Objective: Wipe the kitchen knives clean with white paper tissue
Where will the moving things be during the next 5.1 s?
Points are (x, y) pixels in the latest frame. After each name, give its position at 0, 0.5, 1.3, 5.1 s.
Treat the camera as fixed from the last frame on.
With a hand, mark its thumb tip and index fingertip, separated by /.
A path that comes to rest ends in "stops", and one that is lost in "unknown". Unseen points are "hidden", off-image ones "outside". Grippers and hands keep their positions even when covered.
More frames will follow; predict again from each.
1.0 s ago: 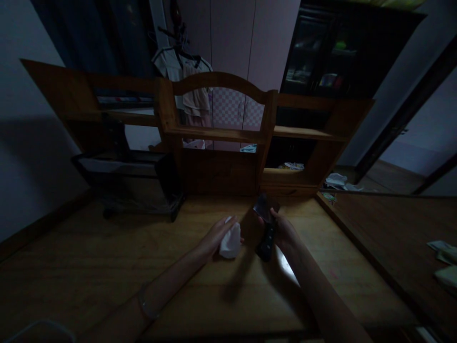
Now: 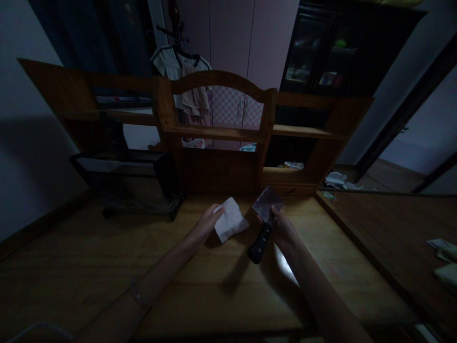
steel cleaver with black handle: (266, 215) (255, 217) (258, 210) (268, 205)
white paper tissue: (230, 220) (257, 259) (248, 243) (233, 234)
left hand: (229, 210)/(229, 212) (252, 233)/(259, 238) (242, 222)/(252, 226) (231, 216)/(239, 221)
right hand: (270, 207)/(268, 205) (264, 208)/(263, 207) (264, 207)/(266, 202) (277, 199)/(274, 198)

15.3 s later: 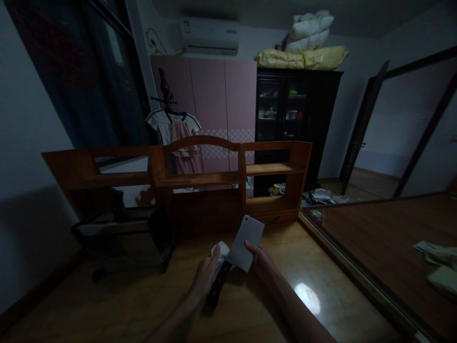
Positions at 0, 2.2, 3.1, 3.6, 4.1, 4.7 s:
white paper tissue: (221, 253) (217, 259) (219, 256) (220, 256) (213, 267) (217, 261)
left hand: (219, 248)/(223, 270) (216, 248)/(226, 263) (215, 248)/(223, 261) (218, 250)/(227, 264) (213, 251)/(214, 266) (222, 261)/(224, 268)

